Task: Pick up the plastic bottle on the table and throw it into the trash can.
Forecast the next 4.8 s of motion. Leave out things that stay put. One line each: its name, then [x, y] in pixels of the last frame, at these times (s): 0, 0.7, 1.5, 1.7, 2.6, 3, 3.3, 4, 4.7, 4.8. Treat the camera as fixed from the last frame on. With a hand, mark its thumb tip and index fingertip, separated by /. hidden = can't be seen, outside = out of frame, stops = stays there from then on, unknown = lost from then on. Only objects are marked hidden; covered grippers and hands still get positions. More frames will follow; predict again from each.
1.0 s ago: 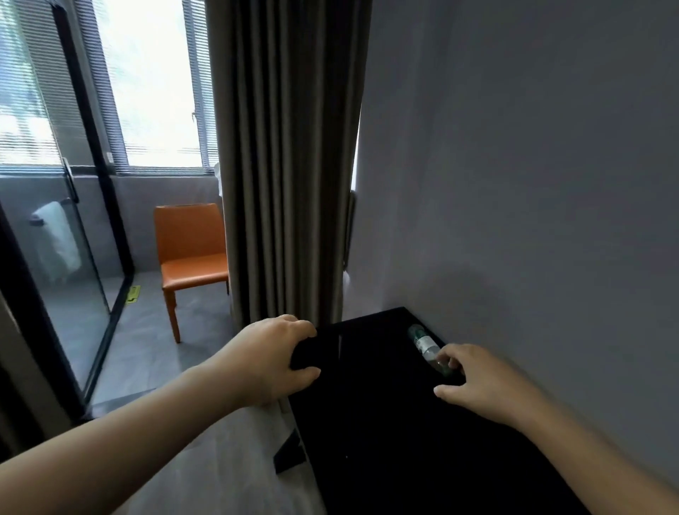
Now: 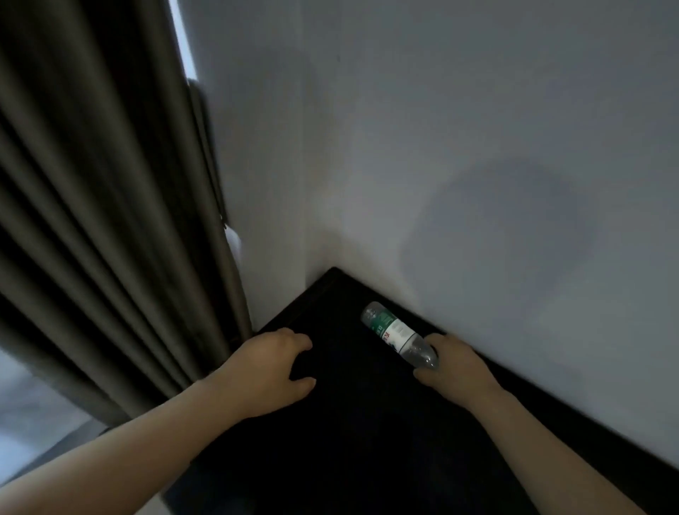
clear plastic bottle with green and white label: [403, 338] [400, 344] outside hidden hidden hidden hidden hidden hidden hidden
left hand: [323, 377]/[322, 336] [344, 348]/[343, 329] outside outside unknown
right hand: [414, 374]/[422, 348] [396, 359]/[411, 339] outside unknown

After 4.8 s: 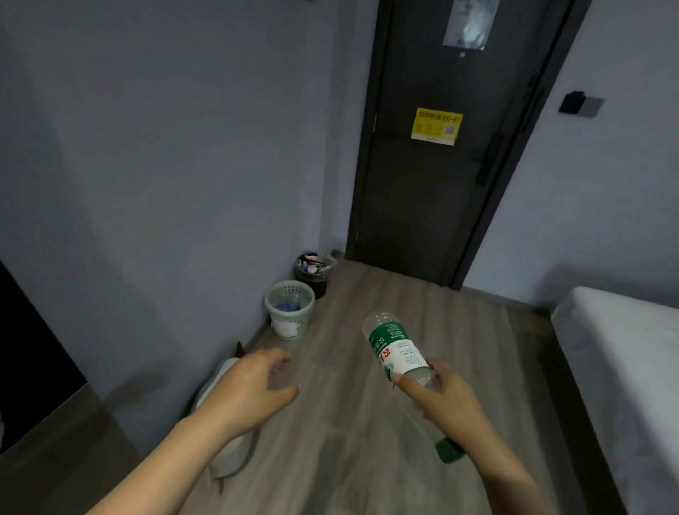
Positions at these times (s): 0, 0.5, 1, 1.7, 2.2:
clear plastic bottle with green and white label: [408, 373] [383, 272] [338, 233] [310, 255] [294, 273]
left hand: [302, 385]/[296, 358] [312, 273]/[307, 261] [286, 218]/[282, 215] [275, 249]/[270, 256] [271, 270]/[266, 274]
right hand: [394, 377]/[409, 368] [375, 276]/[382, 271] [331, 234]/[343, 233] [307, 257]/[314, 257] [296, 274]/[300, 271]

